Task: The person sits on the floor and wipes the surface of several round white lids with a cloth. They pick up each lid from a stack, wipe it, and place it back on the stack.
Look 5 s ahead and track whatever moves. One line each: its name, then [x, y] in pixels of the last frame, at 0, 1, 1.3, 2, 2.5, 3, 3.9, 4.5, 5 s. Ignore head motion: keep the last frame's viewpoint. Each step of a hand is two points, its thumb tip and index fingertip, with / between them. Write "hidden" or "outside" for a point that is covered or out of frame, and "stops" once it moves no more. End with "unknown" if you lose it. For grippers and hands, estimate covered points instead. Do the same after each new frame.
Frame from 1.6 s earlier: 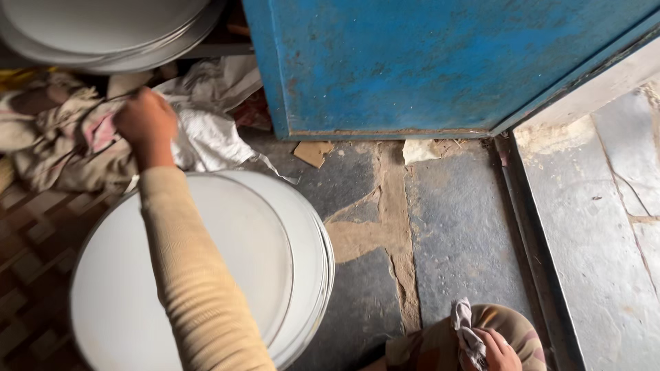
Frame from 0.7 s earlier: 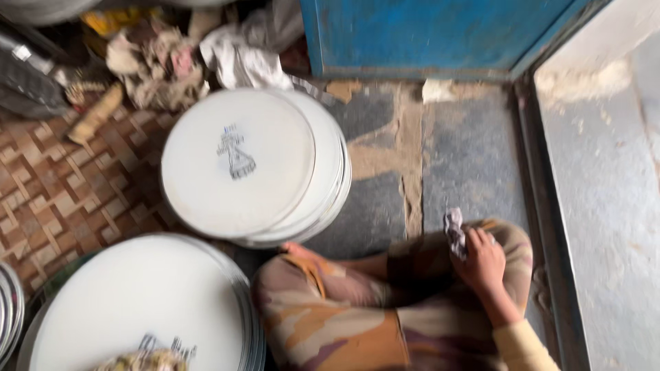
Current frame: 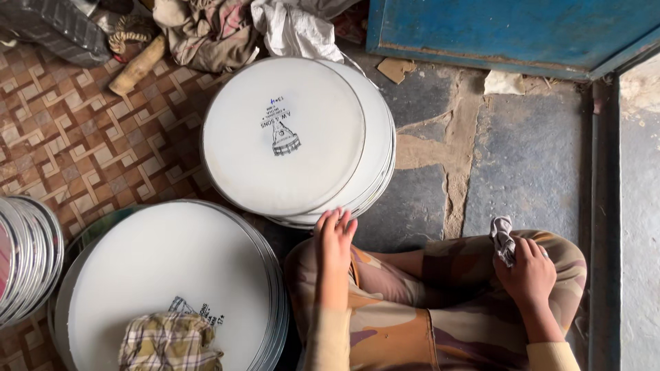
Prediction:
small crumpled grey cloth: [502, 239] [512, 259] [441, 236] [411, 234] [378, 188] [327, 243] [375, 202] [370, 268] [392, 286]
round white lid with printed logo: [284, 136] [338, 222] [420, 248] [417, 233] [417, 228] [422, 215] [421, 218] [425, 208] [428, 205]
left hand: [333, 212]/[327, 206] [335, 295]/[324, 280] [343, 287]/[334, 269] [339, 261]/[325, 251] [352, 263]/[331, 245] [376, 269]/[347, 250] [363, 260]/[343, 246] [357, 258]/[339, 245] [351, 254]/[340, 243]
right hand: [498, 251]/[511, 239] [521, 252]/[525, 218] [435, 244]/[459, 222] [417, 256]/[408, 240] [381, 203]/[373, 198] [359, 221]/[352, 218] [381, 207]/[376, 199] [400, 263]/[388, 253] [419, 267]/[410, 251]

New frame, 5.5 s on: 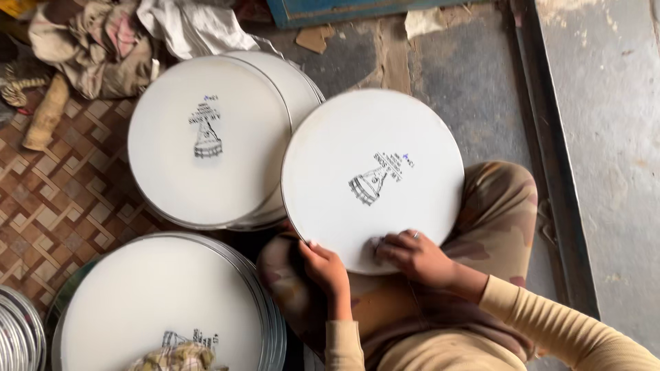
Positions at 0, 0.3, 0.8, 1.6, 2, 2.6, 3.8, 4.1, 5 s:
small crumpled grey cloth: [381, 248] [396, 219] [382, 246] [462, 152] [416, 193] [438, 196] [367, 255] [361, 149] [446, 147]
round white lid with printed logo: [372, 181] [369, 186] [350, 185] [370, 192] [365, 178] [405, 205] [394, 188] [392, 191] [388, 200]
left hand: [313, 247]/[305, 242] [301, 245]/[308, 239] [275, 251]/[284, 247] [282, 259]/[296, 261] [285, 255]/[287, 249] [297, 242]/[301, 234] [293, 228]/[301, 232] [294, 236]/[298, 229] [293, 236]/[302, 232]
right hand: [403, 249]/[389, 237] [414, 225]/[399, 215] [402, 249]/[381, 235] [464, 176]/[453, 165] [436, 204]/[421, 190] [443, 217]/[432, 205] [379, 244]/[367, 239] [372, 175]/[363, 166] [436, 179]/[420, 169]

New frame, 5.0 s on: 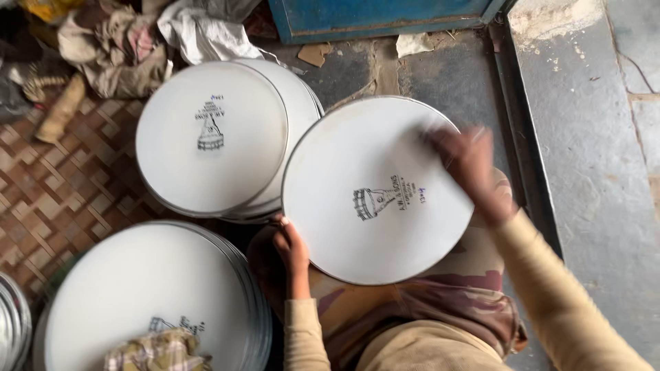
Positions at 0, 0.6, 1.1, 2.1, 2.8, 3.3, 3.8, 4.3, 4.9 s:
small crumpled grey cloth: [433, 138] [450, 221] [479, 218] [356, 133] [304, 234] [391, 220] [361, 191] [359, 139] [326, 275]
round white lid with printed logo: [379, 190] [354, 153] [327, 199] [378, 197] [383, 193] [379, 195] [370, 177] [377, 183] [388, 191]
left hand: [288, 218]/[296, 218] [353, 283]/[348, 284] [352, 237]/[334, 232] [284, 217]/[288, 218] [289, 225]/[290, 198] [291, 220]/[291, 205] [292, 214]/[286, 210] [299, 214]/[291, 208] [302, 221]/[292, 199]
right hand: [424, 169]/[409, 158] [457, 237]/[457, 221] [481, 225]/[486, 209] [366, 150]/[361, 141] [309, 230]/[297, 222] [408, 221]/[396, 206] [377, 189]/[366, 175] [363, 154]/[352, 142] [333, 269]/[321, 257]

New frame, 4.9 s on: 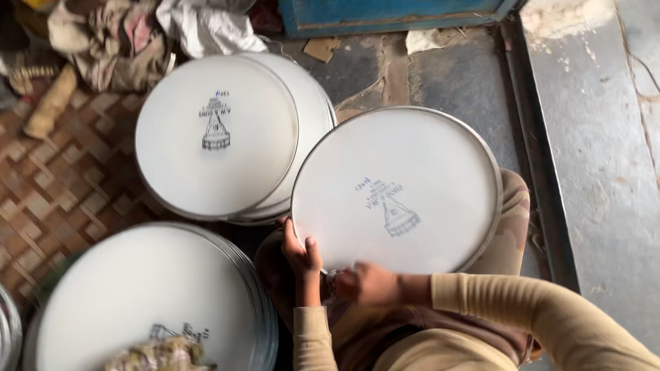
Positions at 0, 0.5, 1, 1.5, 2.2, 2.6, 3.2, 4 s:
small crumpled grey cloth: [333, 282] [388, 262] [432, 130] [434, 292] [328, 263] [321, 226] [480, 168] [363, 280]
round white lid with printed logo: [396, 198] [388, 199] [386, 197] [395, 202] [405, 202] [407, 200] [411, 200] [406, 192]
left hand: [308, 234]/[295, 208] [312, 224]/[293, 205] [326, 216]/[296, 206] [316, 212]/[298, 203] [303, 232]/[299, 208] [352, 245]/[318, 207] [343, 226]/[310, 209] [322, 218]/[309, 210]
right hand: [340, 276]/[327, 264] [403, 262]/[386, 253] [448, 136]/[433, 125] [439, 304]/[431, 299] [337, 266]/[323, 261] [326, 220]/[312, 208] [492, 175]/[493, 160] [382, 259]/[370, 250]

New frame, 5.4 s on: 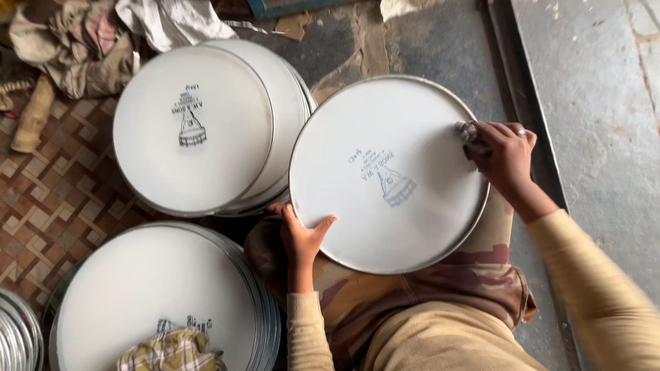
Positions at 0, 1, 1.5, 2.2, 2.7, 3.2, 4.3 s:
small crumpled grey cloth: [470, 137] [413, 199] [413, 196] [408, 193] [412, 192] [409, 193] [415, 190]
round white lid with printed logo: [389, 174] outside outside outside outside hidden hidden
round white lid with printed logo: [193, 129] [193, 129] [193, 129] [201, 154] [208, 137] [209, 148] [159, 149]
left hand: [333, 219]/[300, 210] outside/[1, 19] [214, 124]/[195, 115] [219, 214]/[219, 221] [168, 187]/[154, 198] [171, 209]/[149, 212] [46, 169]/[52, 166]
right hand: [473, 158]/[472, 138] [422, 212]/[418, 190] [422, 209]/[416, 185] [418, 207]/[412, 183] [419, 205]/[416, 180] [419, 204]/[414, 181] [423, 201]/[420, 179]

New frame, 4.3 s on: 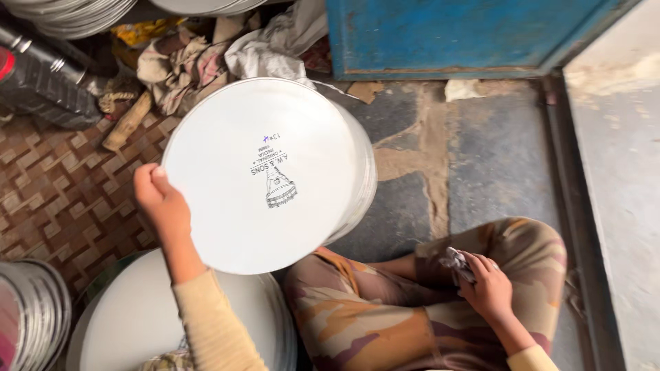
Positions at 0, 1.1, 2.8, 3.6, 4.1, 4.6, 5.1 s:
small crumpled grey cloth: [457, 264] [388, 296] [373, 191] [370, 294] [409, 232] [408, 286] [458, 258]
round white lid with printed logo: [258, 175] [434, 241] [427, 234] [429, 231] [433, 223] [403, 236] [406, 233]
left hand: [162, 168]/[165, 167] [326, 249]/[332, 236] [332, 264]/[339, 241] [351, 251]/[346, 236] [350, 242]/[342, 237] [326, 245]/[313, 241] [321, 241]/[315, 239]
right hand: [464, 277]/[464, 254] [401, 310]/[379, 298] [388, 213]/[380, 205] [410, 263]/[396, 252] [420, 241]/[413, 230] [439, 277]/[422, 265] [458, 274]/[448, 266]

